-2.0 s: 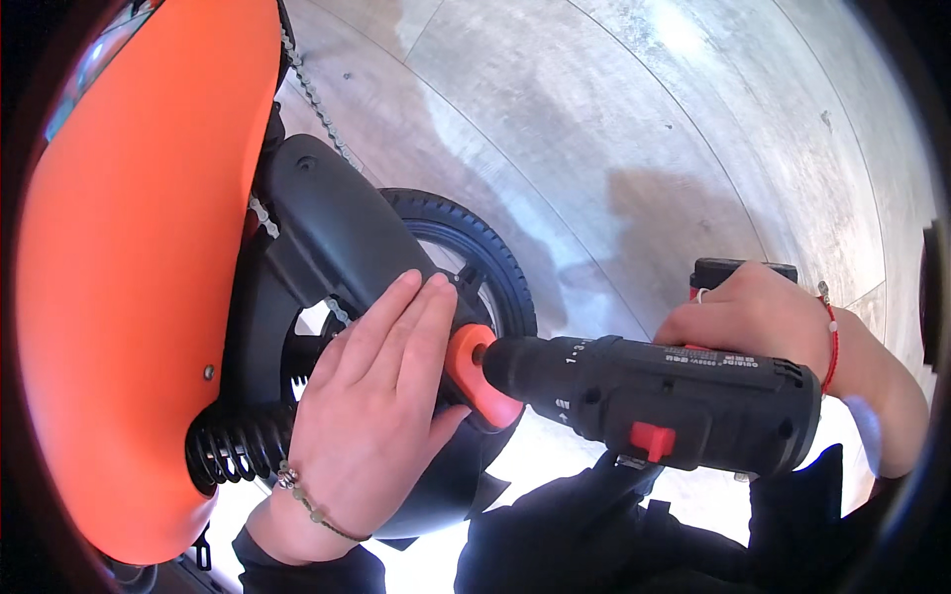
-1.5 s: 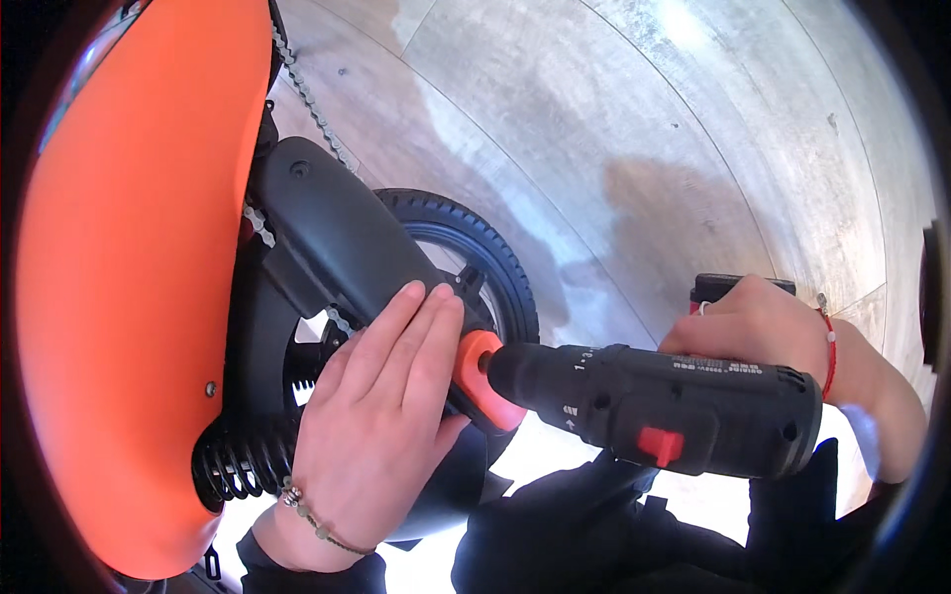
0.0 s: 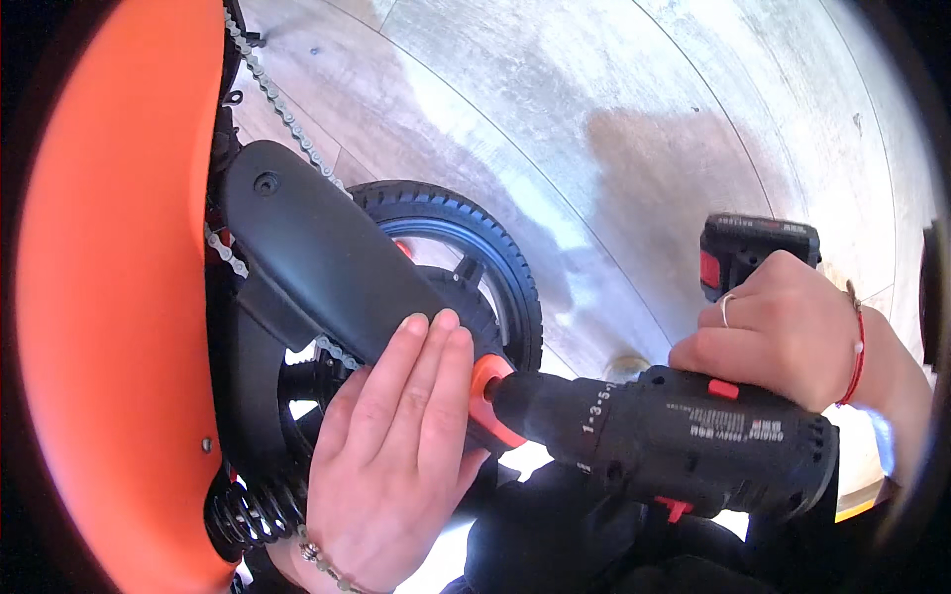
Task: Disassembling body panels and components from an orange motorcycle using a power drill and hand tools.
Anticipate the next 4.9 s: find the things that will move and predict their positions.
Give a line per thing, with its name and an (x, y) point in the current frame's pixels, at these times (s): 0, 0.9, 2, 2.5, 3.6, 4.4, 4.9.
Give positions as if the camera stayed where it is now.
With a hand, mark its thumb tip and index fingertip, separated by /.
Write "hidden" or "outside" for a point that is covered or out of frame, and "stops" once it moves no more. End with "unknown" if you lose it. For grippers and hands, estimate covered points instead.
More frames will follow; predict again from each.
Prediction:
black cordless drill: (695, 428) (841, 230) stops
left hand: (460, 437)/(467, 341) (484, 440)/(480, 357) unknown
right hand: (725, 382)/(702, 359) (859, 241)/(861, 187) (340, 342)/(377, 205) (341, 369)/(357, 211) (378, 272)/(413, 198) unknown

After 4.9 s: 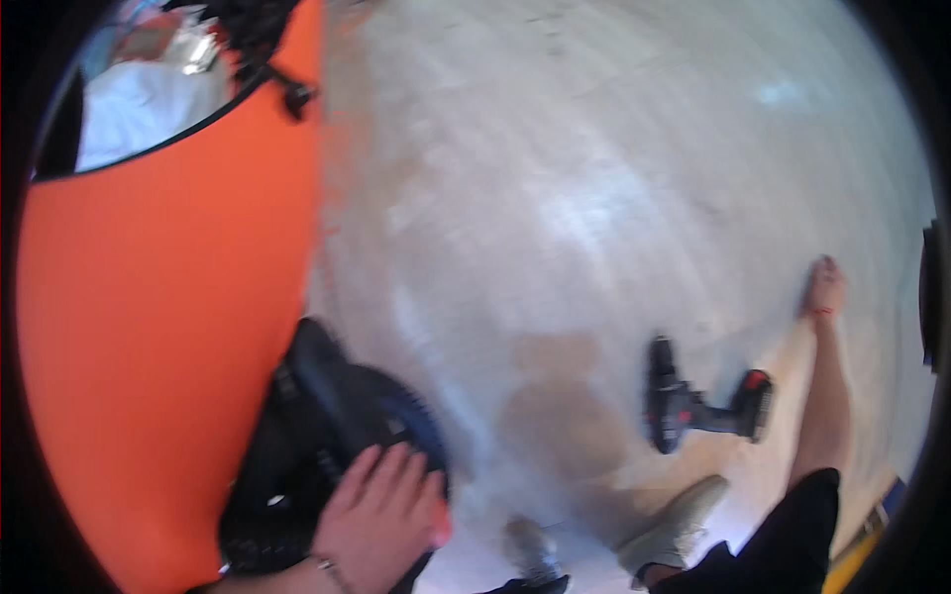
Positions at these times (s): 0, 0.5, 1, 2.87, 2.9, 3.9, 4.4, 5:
small silver screw: hidden (795, 269) (392, 345) (317, 345) stops
left hand: (427, 531)/(430, 478) (429, 521)/(419, 463) (427, 521)/(414, 462) (422, 514)/(406, 471) (422, 511)/(406, 472) (424, 504)/(406, 473) (431, 531)/(412, 470) (435, 524)/(419, 470)
right hand: (821, 262)/(828, 256) (798, 274)/(797, 268) (402, 358)/(395, 341) (336, 357)/(337, 354) (336, 357)/(338, 354) (337, 356)/(334, 351) (330, 355)/(336, 356) (420, 364)/(419, 350)

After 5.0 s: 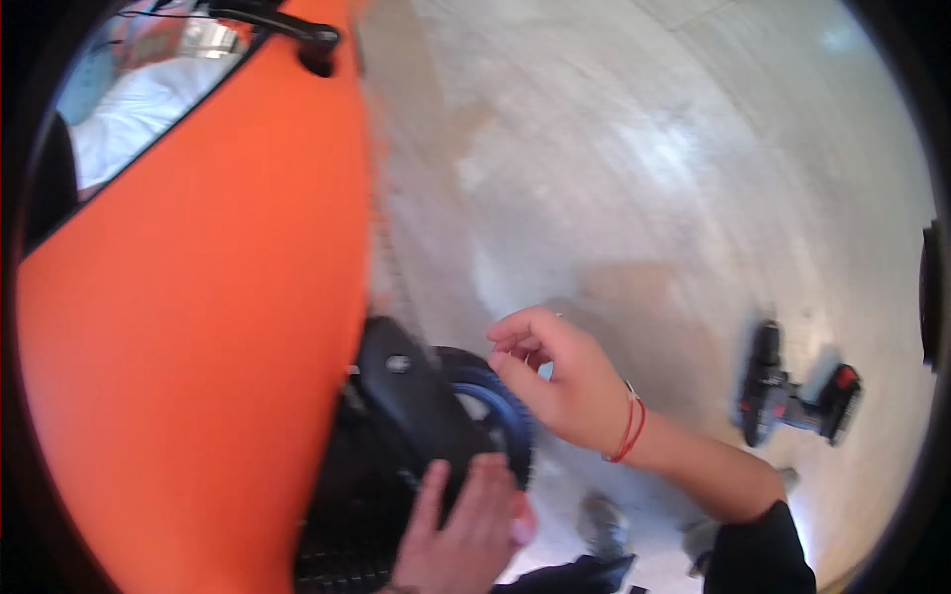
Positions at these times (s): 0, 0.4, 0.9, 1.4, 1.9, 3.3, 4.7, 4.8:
black cordless drill: (779, 398) (758, 391) (752, 426) (609, 390) (601, 392) (576, 423) (553, 404) (548, 408)
left hand: (512, 534)/(498, 481) (495, 541)/(484, 473) (510, 546)/(490, 498) (500, 541)/(491, 483) (503, 546)/(493, 488) (505, 543)/(493, 486) (500, 551)/(500, 506) (503, 551)/(502, 505)
right hand: (502, 368)/(499, 347) (787, 422)/(796, 379) (733, 466)/(750, 408) (602, 472)/(576, 441) (602, 469)/(563, 434) (606, 466)/(574, 414) (608, 409)/(619, 365) (607, 407)/(618, 362)

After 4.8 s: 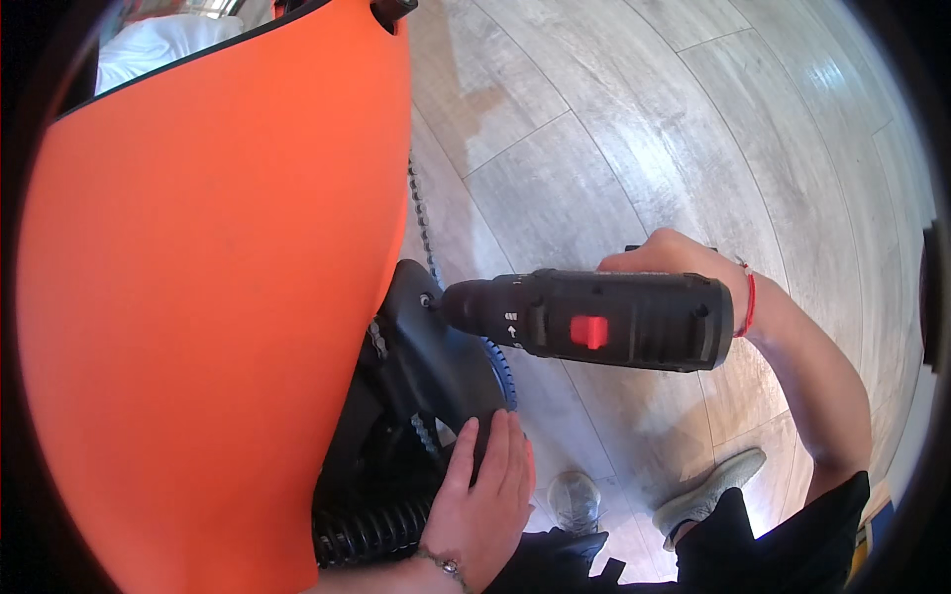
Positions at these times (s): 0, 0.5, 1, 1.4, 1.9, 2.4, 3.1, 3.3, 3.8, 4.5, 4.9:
black cordless drill: (603, 318) (608, 308) (761, 312) (769, 339) (776, 412) (776, 412) (778, 360) (773, 343) (768, 338) outside outside
left hand: (523, 493)/(524, 446) (524, 490)/(522, 438) (535, 477)/(528, 432) (541, 463)/(533, 427) (393, 587)/(366, 576) (381, 570)/(304, 533) (368, 575)/(304, 535) (366, 578)/(298, 537) (370, 589)/(299, 544) (386, 555)/(316, 525) (427, 539)/(338, 512)
right hand: (630, 340)/(637, 306) (639, 334)/(617, 299) (763, 331)/(770, 290) (776, 354)/(783, 311) (555, 421)/(573, 326) (465, 393)/(490, 289) (798, 375)/(800, 343) (786, 367)/(790, 327) (768, 363)/(777, 318) outside outside

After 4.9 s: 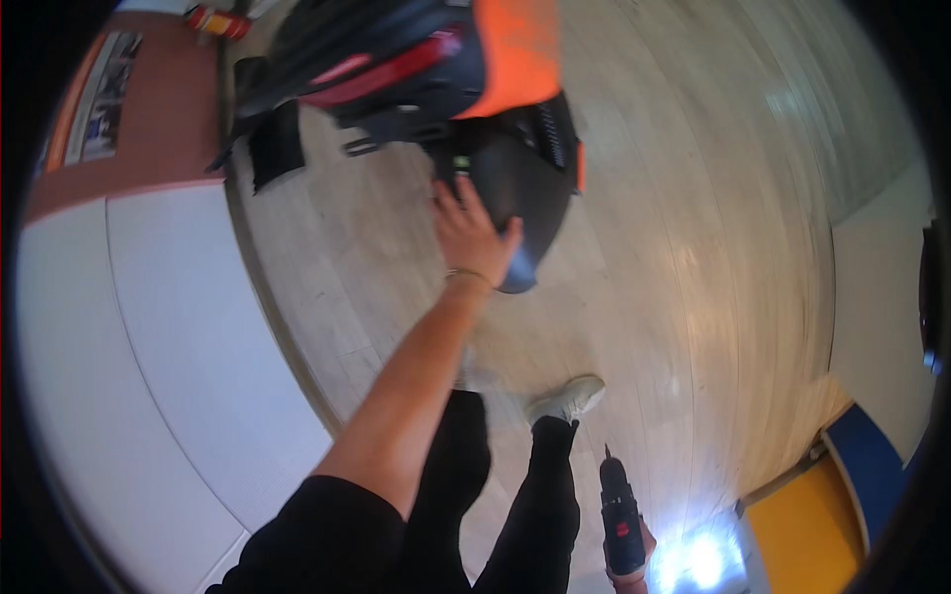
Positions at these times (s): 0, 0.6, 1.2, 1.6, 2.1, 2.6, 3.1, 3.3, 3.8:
black cordless drill: (621, 520) (386, 518) (243, 361) (272, 260) (354, 203) (376, 184) (382, 196) (370, 192) (370, 192)
long black plastic swingarm cover: hidden (408, 123) (408, 123) (408, 123) (408, 123) (408, 123) (414, 126) (395, 127) (352, 136)
left hand: (509, 223)/(454, 180) (359, 388)/(360, 384) (290, 349)/(293, 349) (341, 229)/(346, 228) (321, 230)/(326, 231) (375, 124)/(383, 135) (406, 109)/(410, 121) (383, 116)/(392, 124) (335, 131)/(352, 129)
right hand: (611, 527)/(615, 518) (384, 530)/(398, 543) (254, 391)/(265, 391) (270, 297)/(265, 315) (356, 221)/(356, 228) (372, 195)/(373, 199) (372, 205)/(387, 219) (374, 208)/(382, 219) (376, 154)/(393, 157)

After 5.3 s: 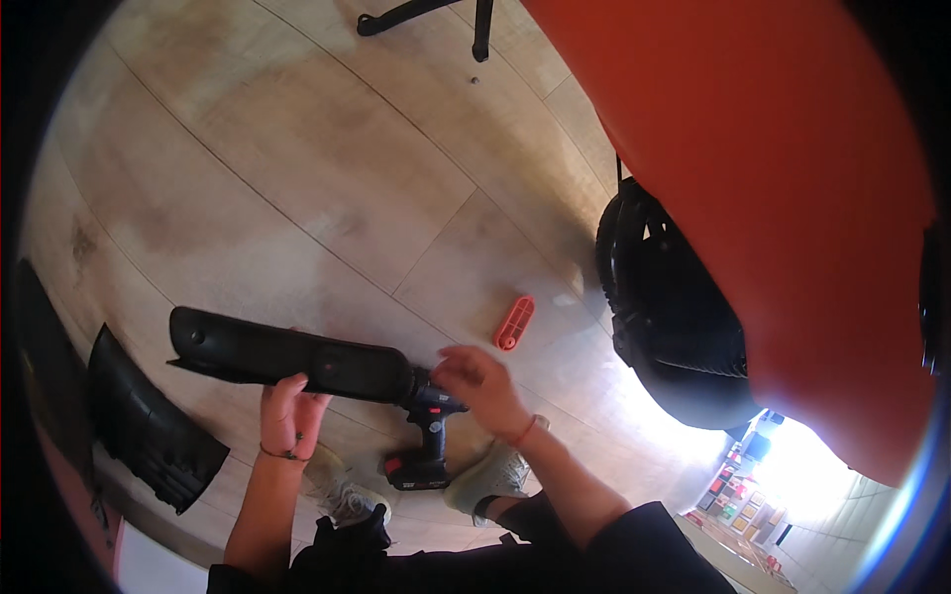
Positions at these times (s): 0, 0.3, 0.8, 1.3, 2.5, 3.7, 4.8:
long black plastic swingarm cover: (290, 358) (257, 353) (252, 354) (268, 347) (320, 303) (333, 259) (372, 234)
small orange plastic cap: (514, 322) (517, 325) (440, 276) (448, 234) (416, 234) (443, 301) hidden
curved black ribbed panel: (152, 425) (152, 425) (152, 425) (152, 425) (152, 425) (152, 425) (76, 369)
left hand: (302, 379)/(293, 332) (279, 374)/(266, 345) (273, 373)/(262, 352) (299, 368)/(295, 355) (327, 338)/(330, 320) (368, 305)/(332, 276) (83, 431)/(83, 423)
right hand: (441, 380)/(442, 353) (509, 318)/(535, 294) (470, 274)/(428, 246) (456, 218)/(461, 201) (398, 323)/(389, 325) (447, 306)/(471, 300) (418, 298)/(426, 278)

